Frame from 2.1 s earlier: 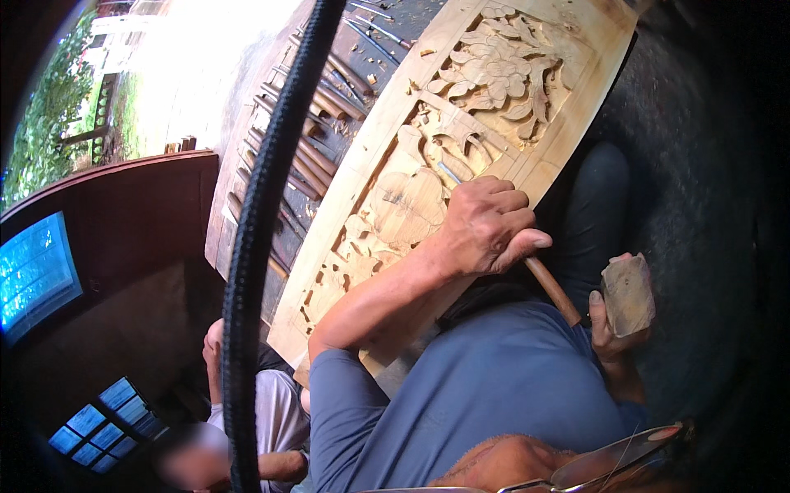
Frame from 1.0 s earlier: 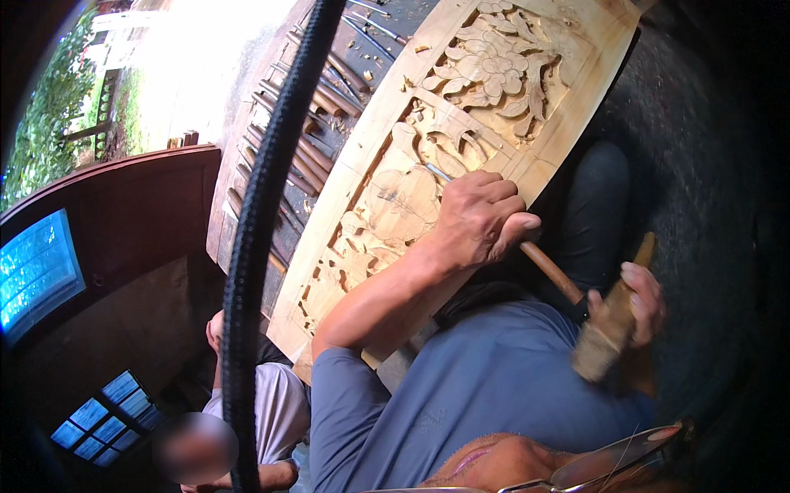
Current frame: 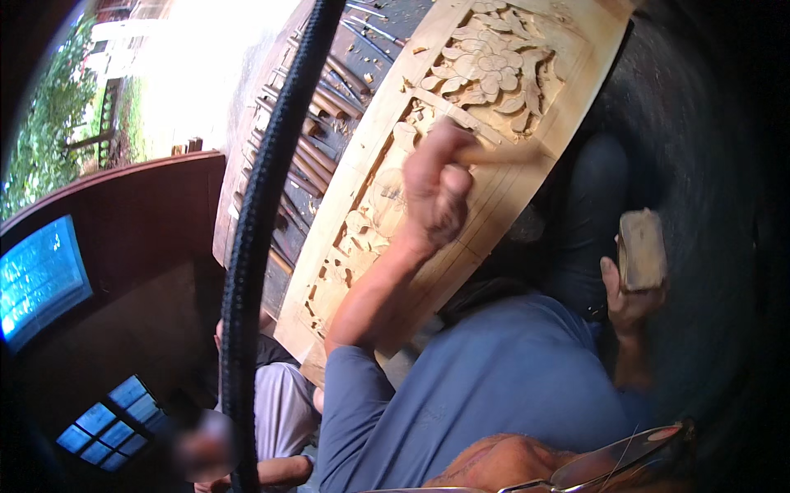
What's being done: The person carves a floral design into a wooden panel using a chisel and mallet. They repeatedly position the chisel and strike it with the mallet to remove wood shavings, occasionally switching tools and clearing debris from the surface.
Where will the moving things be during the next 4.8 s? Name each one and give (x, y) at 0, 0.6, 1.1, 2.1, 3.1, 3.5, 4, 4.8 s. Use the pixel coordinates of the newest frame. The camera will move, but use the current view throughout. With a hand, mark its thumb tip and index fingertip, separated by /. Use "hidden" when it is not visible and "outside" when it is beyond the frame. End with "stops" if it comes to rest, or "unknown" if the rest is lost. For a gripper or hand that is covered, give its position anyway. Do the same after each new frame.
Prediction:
wooden club mallet: (641, 251) (585, 194) (579, 194) (511, 17) (526, 71) stops
chisel with reddish-brown wooden handle: (479, 154) (329, 177) (335, 176) hidden (475, 250) (493, 244) (490, 238) (489, 215)
left hand: (479, 172)/(475, 159) (389, 161)/(386, 154) (396, 160)/(395, 158) (395, 165)/(403, 162) (445, 201)/(444, 184) (453, 203)/(461, 187) (455, 205)/(459, 182) (463, 206)/(469, 180)
right hand: (605, 259)/(634, 228) (570, 216)/(592, 164) (568, 216)/(590, 163) (418, 68)/(336, 8) (502, 119)/(493, 71) (488, 285)/(498, 232) (499, 259)/(496, 231) (504, 255)/(498, 226)

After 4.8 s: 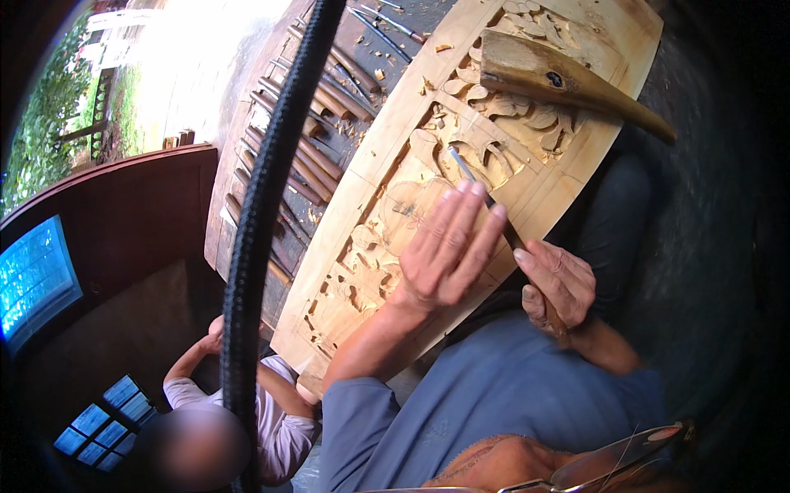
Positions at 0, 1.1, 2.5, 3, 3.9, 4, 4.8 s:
chisel with reddish-brown wooden handle: (512, 240) (504, 244) (548, 208) (542, 214) (546, 203) (546, 201) (562, 178)
left hand: (484, 229)/(494, 202) (476, 224)/(483, 193) (492, 231)/(496, 199) (490, 235)/(502, 190) (507, 237)/(495, 181) (508, 240)/(497, 180) (497, 238)/(501, 205)
right hand: (526, 285)/(522, 254) (506, 283)/(511, 244) (574, 262)/(565, 217) (569, 245)/(554, 212) (575, 225)/(556, 195) (575, 223)/(556, 194) (609, 207)/(575, 181)

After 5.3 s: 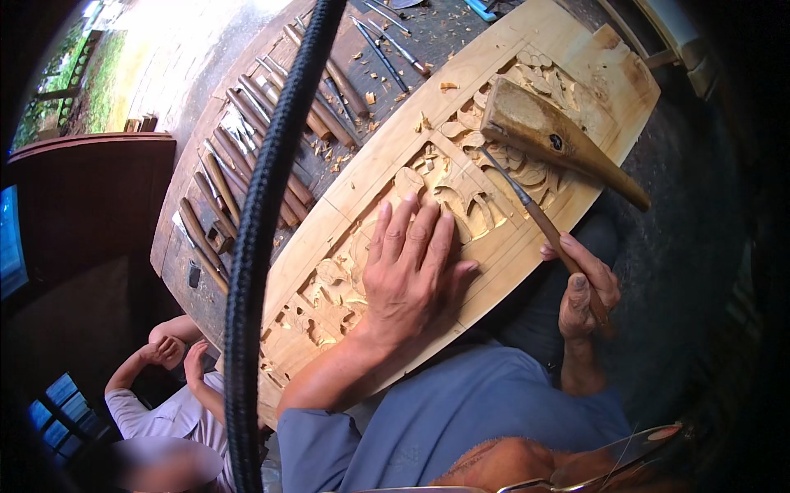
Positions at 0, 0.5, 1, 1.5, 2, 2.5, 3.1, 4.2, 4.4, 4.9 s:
chisel with reddish-brown wooden handle: (547, 230) (549, 234) (547, 236) (591, 273) (610, 157) (424, 95) (415, 119) (422, 128) (424, 128) (426, 119)
left hand: (471, 264)/(448, 216) (435, 190)/(429, 182) (450, 206)/(446, 203) (471, 261)/(464, 238) (485, 312)/(475, 305) (382, 178)/(385, 162) (404, 136)/(402, 114) (395, 133)/(387, 120) (396, 135)/(387, 120) (411, 141)/(396, 123)
right hand: (579, 274)/(566, 234) (585, 263)/(565, 231) (582, 263)/(562, 230) (581, 296)/(597, 260) (614, 143)/(579, 84) (390, 21)/(368, 58) (362, 37)/(361, 87) (355, 56)/(356, 90) (359, 58)/(359, 90) (373, 57)/(367, 76)

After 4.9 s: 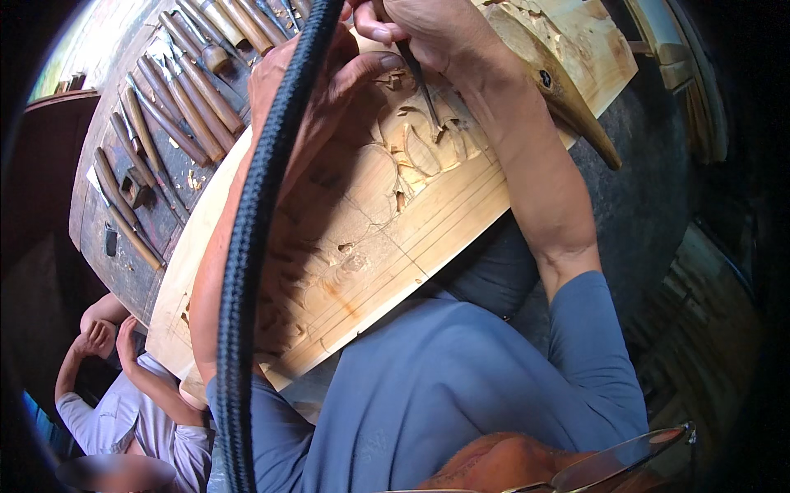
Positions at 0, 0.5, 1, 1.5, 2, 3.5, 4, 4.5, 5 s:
chisel with reddish-brown wooden handle: (397, 37) (398, 46) (397, 50) (566, 67) (589, 106) (603, 111) (564, 159) (557, 154) (448, 246)
left hand: (370, 63)/(355, 43) (384, 66)/(359, 35) (391, 62)/(371, 49) (350, 36)/(353, 33) (319, 43)/(335, 39) (345, 68)/(340, 66) (427, 246)/(417, 235) (430, 305)/(412, 312) (370, 247)/(354, 226)
right hand: outside outside outside (593, 4)/(567, 36) (632, 61)/(605, 125) (649, 72)/(598, 102) (592, 98)/(504, 183) (658, 94)/(566, 105) (421, 306)/(402, 247)

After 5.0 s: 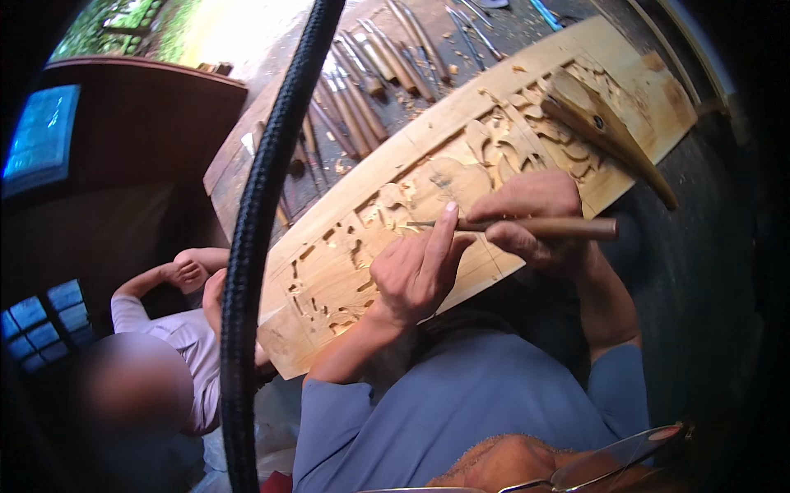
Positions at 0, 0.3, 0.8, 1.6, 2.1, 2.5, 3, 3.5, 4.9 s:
wooden club mallet: (601, 127) (601, 127) (582, 99) (597, 119) (604, 116) (600, 118) (598, 122) (595, 120) (604, 121)
chisel with reddish-brown wooden handle: (512, 227) (441, 184) (290, 191) (431, 118) (228, 169) (237, 159) (345, 85) (451, 52) hidden
left hand: (460, 233)/(450, 202) (381, 191)/(379, 181) (254, 188)/(252, 174) (397, 80)/(413, 56) (243, 165)/(248, 161) (257, 154)/(260, 152) (324, 83)/(327, 67) (427, 36)/(435, 31) (399, 137)/(387, 121)
right hand: (481, 243)/(479, 218) (525, 152)/(520, 110) (583, 126)/(603, 101) (621, 82)/(575, 66) (618, 83)/(580, 69) (612, 82)/(575, 69) (613, 83)/(576, 71) (609, 84)/(576, 73) (617, 89)/(583, 78)

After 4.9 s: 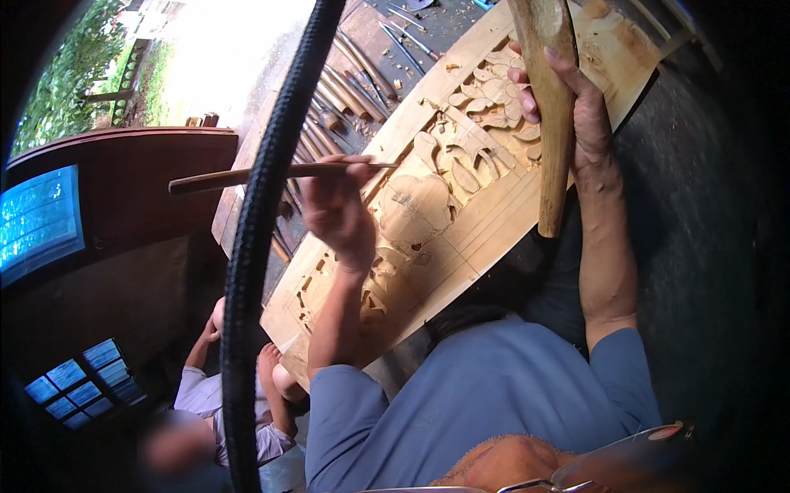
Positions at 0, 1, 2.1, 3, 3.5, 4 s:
wooden club mallet: (552, 92) (553, 114) hidden hidden hidden hidden
chisel with long brown wooden handle: (284, 173) (347, 209) (394, 147) (410, 133) (423, 134) (411, 142)
left hand: (352, 168)/(338, 157) (419, 205)/(406, 195) (437, 189)/(432, 184) (445, 181)/(436, 174) (447, 181)/(437, 177) (444, 187)/(436, 189)
right hand: (549, 54)/(519, 53) (555, 53)/(524, 63) (433, 40)/outside (433, 34)/outside unknown

